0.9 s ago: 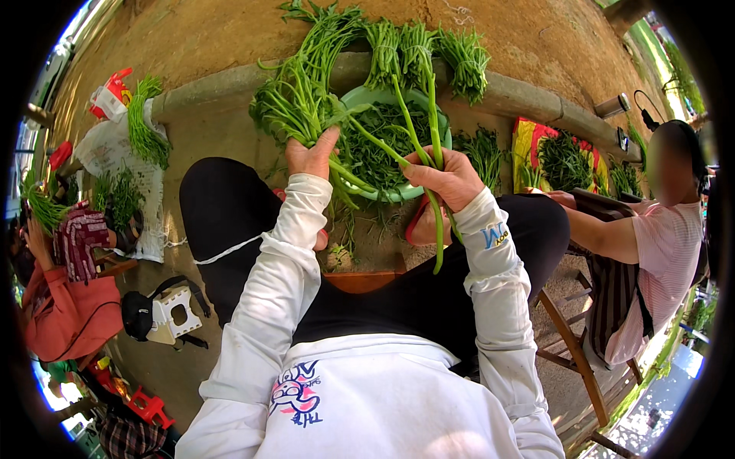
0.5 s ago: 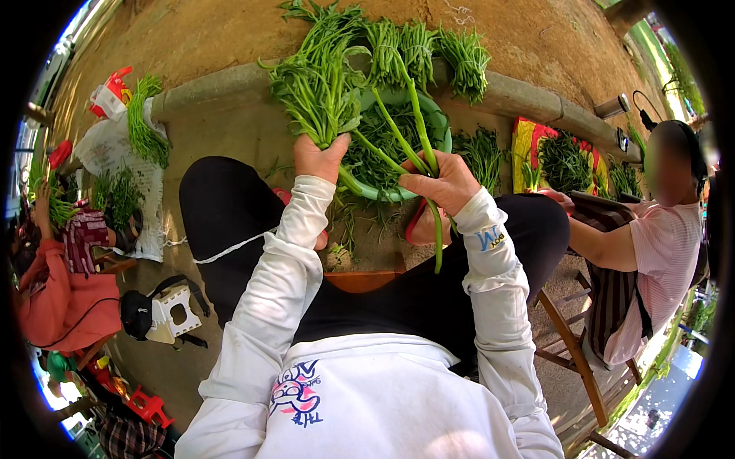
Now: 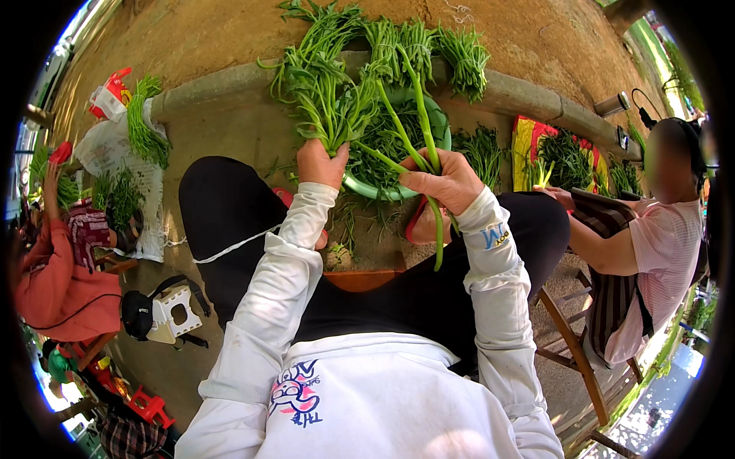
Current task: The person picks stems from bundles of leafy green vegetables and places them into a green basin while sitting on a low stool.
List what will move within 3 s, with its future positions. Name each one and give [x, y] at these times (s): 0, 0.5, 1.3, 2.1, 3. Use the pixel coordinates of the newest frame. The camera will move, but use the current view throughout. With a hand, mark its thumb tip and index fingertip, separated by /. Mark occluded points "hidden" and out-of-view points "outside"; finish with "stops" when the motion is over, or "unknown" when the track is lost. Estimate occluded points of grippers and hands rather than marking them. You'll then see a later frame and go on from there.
bunch of leafy green vegetables: [330, 124] [319, 120] [316, 121] [314, 125] [358, 139]
handful of bare green stems: [428, 161] [432, 161] [436, 152] [458, 143] [414, 148]
left hand: [347, 143]/[334, 128] [337, 138]/[334, 132] [341, 138]/[340, 132] [329, 130]/[331, 126] [371, 150]/[373, 139]
right hand: [404, 178]/[405, 171] [409, 175]/[406, 170] [419, 161]/[412, 163] [461, 118]/[443, 123] [392, 167]/[393, 159]

